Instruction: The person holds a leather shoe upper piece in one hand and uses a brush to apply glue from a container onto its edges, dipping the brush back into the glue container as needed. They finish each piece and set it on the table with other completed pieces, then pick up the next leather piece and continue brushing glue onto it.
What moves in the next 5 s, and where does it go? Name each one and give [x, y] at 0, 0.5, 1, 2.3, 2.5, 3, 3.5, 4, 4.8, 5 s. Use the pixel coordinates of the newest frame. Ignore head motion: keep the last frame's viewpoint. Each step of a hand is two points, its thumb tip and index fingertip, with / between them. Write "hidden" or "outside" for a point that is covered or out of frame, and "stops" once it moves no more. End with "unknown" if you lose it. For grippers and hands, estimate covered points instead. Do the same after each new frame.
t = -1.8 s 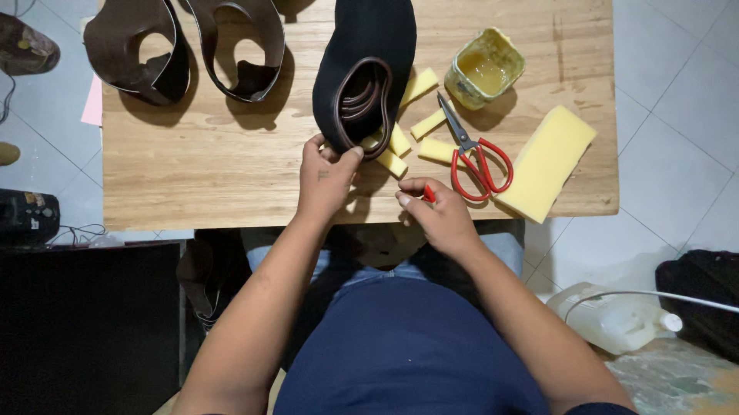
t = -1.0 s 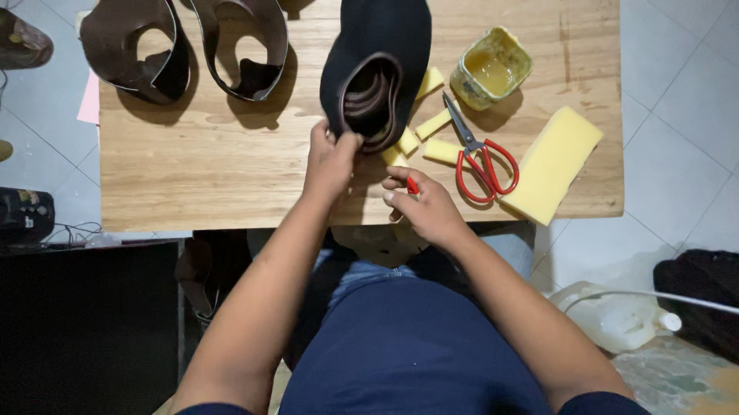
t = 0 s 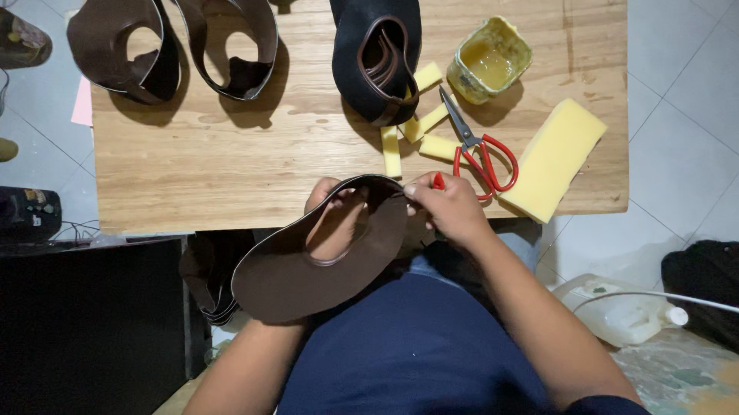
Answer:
red-handled glue brush: [438, 184] [454, 186] [544, 69] [428, 194] [434, 186] [455, 164] [553, 27] [405, 178] [400, 178] [392, 179]
brown-lined leather shoe upper: [323, 263] [319, 224] [322, 219] [325, 227] [328, 231] [326, 211] [320, 194] [324, 188] stops
left hand: [364, 194]/[358, 182] [394, 193]/[401, 193] [371, 186]/[381, 170] [365, 196]/[368, 160] [365, 201]/[375, 165] [362, 195]/[368, 161] [365, 194]/[388, 165] [365, 196]/[388, 166] [364, 196]/[381, 174] [366, 192]/[380, 175]
right hand: [411, 190]/[415, 197] [436, 176]/[430, 185] [543, 57]/[542, 53] [430, 194]/[427, 191] [431, 186]/[431, 184] [464, 156]/[460, 154] [544, 25]/[548, 30] [406, 184]/[404, 174] [401, 182]/[399, 172] [396, 193]/[395, 178]

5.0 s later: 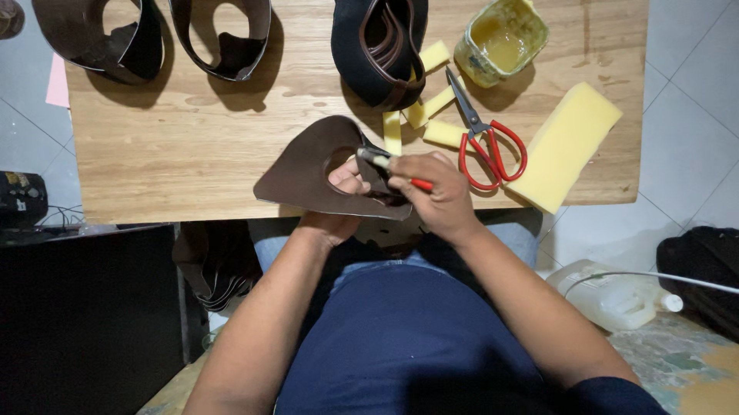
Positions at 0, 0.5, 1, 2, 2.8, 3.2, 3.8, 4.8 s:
red-handled glue brush: [395, 168] [402, 172] [408, 167] [405, 179] [508, 117] [531, 29] [417, 169] [407, 173]
left hand: [367, 181]/[382, 164] [366, 187]/[380, 156] [369, 183]/[379, 146] [367, 187]/[372, 146] [374, 187]/[373, 140] [363, 179]/[373, 161] [368, 174]/[379, 157] [357, 171]/[358, 180]
right hand: [399, 183]/[398, 167] [404, 179]/[402, 167] [405, 177]/[409, 163] [403, 189]/[402, 179] [495, 113]/[499, 117] [527, 25]/[536, 15] [416, 171]/[416, 163] [408, 174]/[407, 169]

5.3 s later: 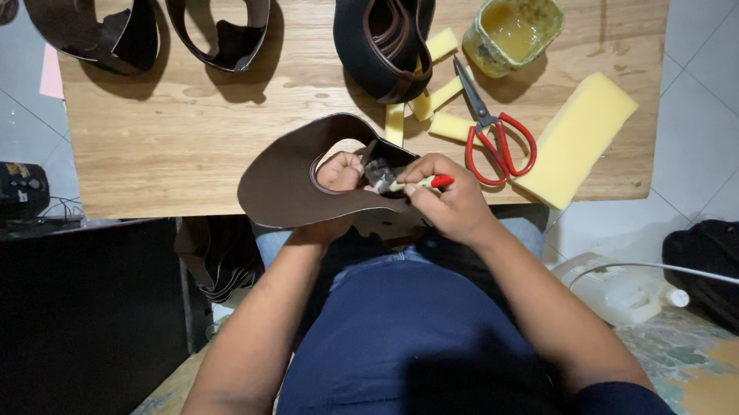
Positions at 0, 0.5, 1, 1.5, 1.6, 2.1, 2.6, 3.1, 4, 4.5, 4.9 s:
red-handled glue brush: [413, 184] [439, 185] [447, 181] [551, 11] outside [394, 171] [416, 176] [416, 174] [404, 188] [542, 21] [503, 94]
brown-lined leather shoe upper: [312, 173] [320, 185] [323, 190] [306, 162] [300, 165] [310, 174] [313, 179] [311, 156] [303, 128] [300, 133] [290, 131]
left hand: [358, 165]/[365, 174] [364, 172]/[378, 159] [372, 175]/[375, 166] [349, 155]/[356, 155] [336, 144]/[345, 145] [372, 172]/[364, 151] [358, 188]/[360, 152] [346, 166]/[350, 173] [345, 152]/[340, 166] [342, 149]/[344, 163] [327, 150]/[323, 167]
right hand: [414, 191]/[416, 183] [435, 182]/[438, 176] [452, 175]/[454, 171] [548, 2]/[556, 2] outside [385, 178]/[393, 166] [408, 194]/[414, 185] [411, 183]/[411, 178] [400, 196]/[400, 184] [534, 24]/[542, 17] [490, 101]/[500, 92]

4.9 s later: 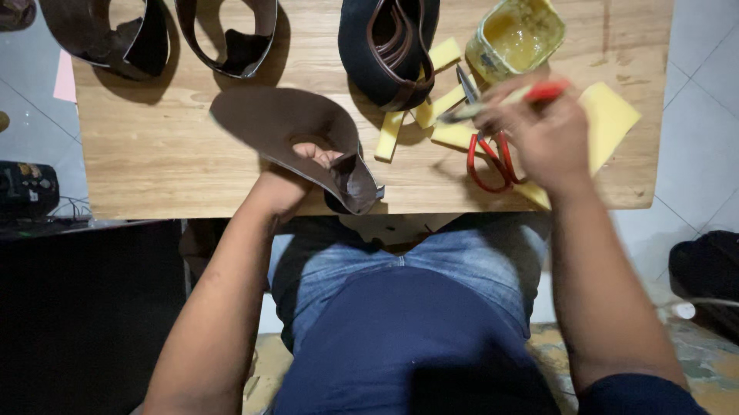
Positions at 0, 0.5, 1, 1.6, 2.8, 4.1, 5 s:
red-handled glue brush: [503, 103] [377, 189] [375, 196] [391, 199] [367, 185] [407, 202] [416, 203]
brown-lined leather shoe upper: [294, 136] [308, 122] [305, 124] [298, 136] [302, 144] [301, 165] [322, 202]
left hand: [330, 155]/[326, 172] [338, 157]/[343, 162] [334, 157]/[338, 170] [336, 163]/[344, 161] [347, 174]/[338, 179] [350, 181]/[344, 178] [354, 199]/[330, 165]
right hand: [491, 110]/[500, 100] [380, 209]/[376, 199] [374, 208]/[365, 191] [389, 209]/[389, 197] [378, 219]/[371, 204] [406, 213]/[403, 201] [409, 208]/[410, 204]

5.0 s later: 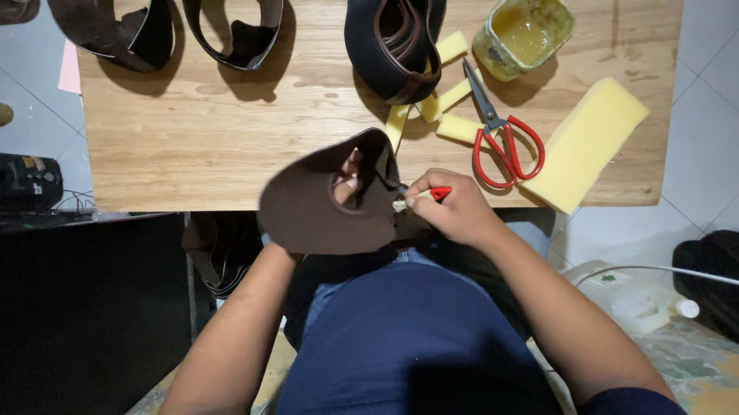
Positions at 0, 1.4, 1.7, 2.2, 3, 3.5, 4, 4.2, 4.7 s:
red-handled glue brush: [420, 198] [434, 197] [456, 185] [427, 186] [480, 184] [475, 199] [489, 183] [490, 180] [494, 194]
brown-lined leather shoe upper: [326, 196] [304, 158] [306, 151] [311, 142] [321, 136] [320, 151] [276, 46] [260, 37] outside
left hand: [359, 193]/[334, 160] [365, 219]/[341, 161] [366, 216]/[345, 163] [376, 213]/[350, 156] [357, 199]/[347, 159] [324, 193]/[325, 175] [229, 98]/[268, 83] [198, 86]/[239, 67] outside
right hand: [414, 203]/[414, 200] [431, 205]/[431, 197] [452, 196]/[454, 187] [434, 200]/[433, 190] [489, 173]/[485, 168] [475, 191]/[465, 185] [498, 176]/[489, 168] [495, 170]/[486, 162] [477, 201]/[483, 173]

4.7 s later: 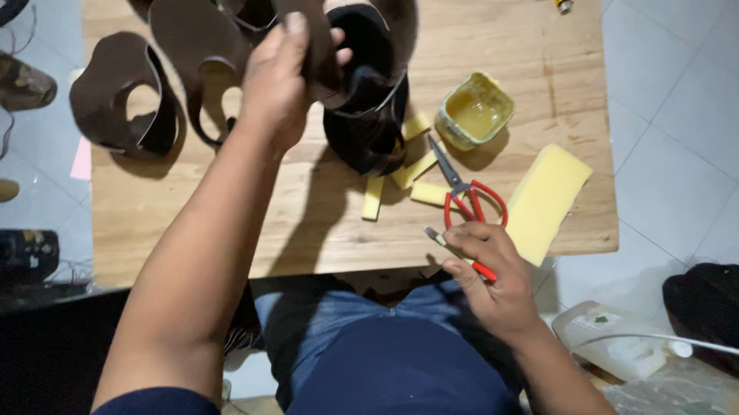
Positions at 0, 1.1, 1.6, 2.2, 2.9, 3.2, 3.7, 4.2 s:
red-handled glue brush: [462, 255] [455, 256] [436, 224] [439, 236] [501, 163] [499, 99] [532, 122] [409, 227]
brown-lined leather shoe upper: [352, 46] [425, 22] [425, 22] hidden hidden hidden hidden hidden
brown-lined leather shoe upper: hidden [362, 77] [295, 217] [311, 281] [309, 238] [308, 232] [311, 233] [318, 243]
left hand: [290, 18]/[320, 20] [362, 142]/[316, 127] [339, 214]/[346, 192] [381, 252]/[380, 250] [363, 221]/[365, 200] [353, 219]/[360, 197] [355, 227]/[364, 202] [364, 229]/[370, 202]
right hand: [447, 262]/[450, 236] [432, 252]/[428, 243] [422, 221]/[411, 215] [411, 234]/[410, 245] [504, 142]/[501, 141] [501, 101]/[502, 89] [526, 120]/[529, 111] [409, 232]/[409, 224]

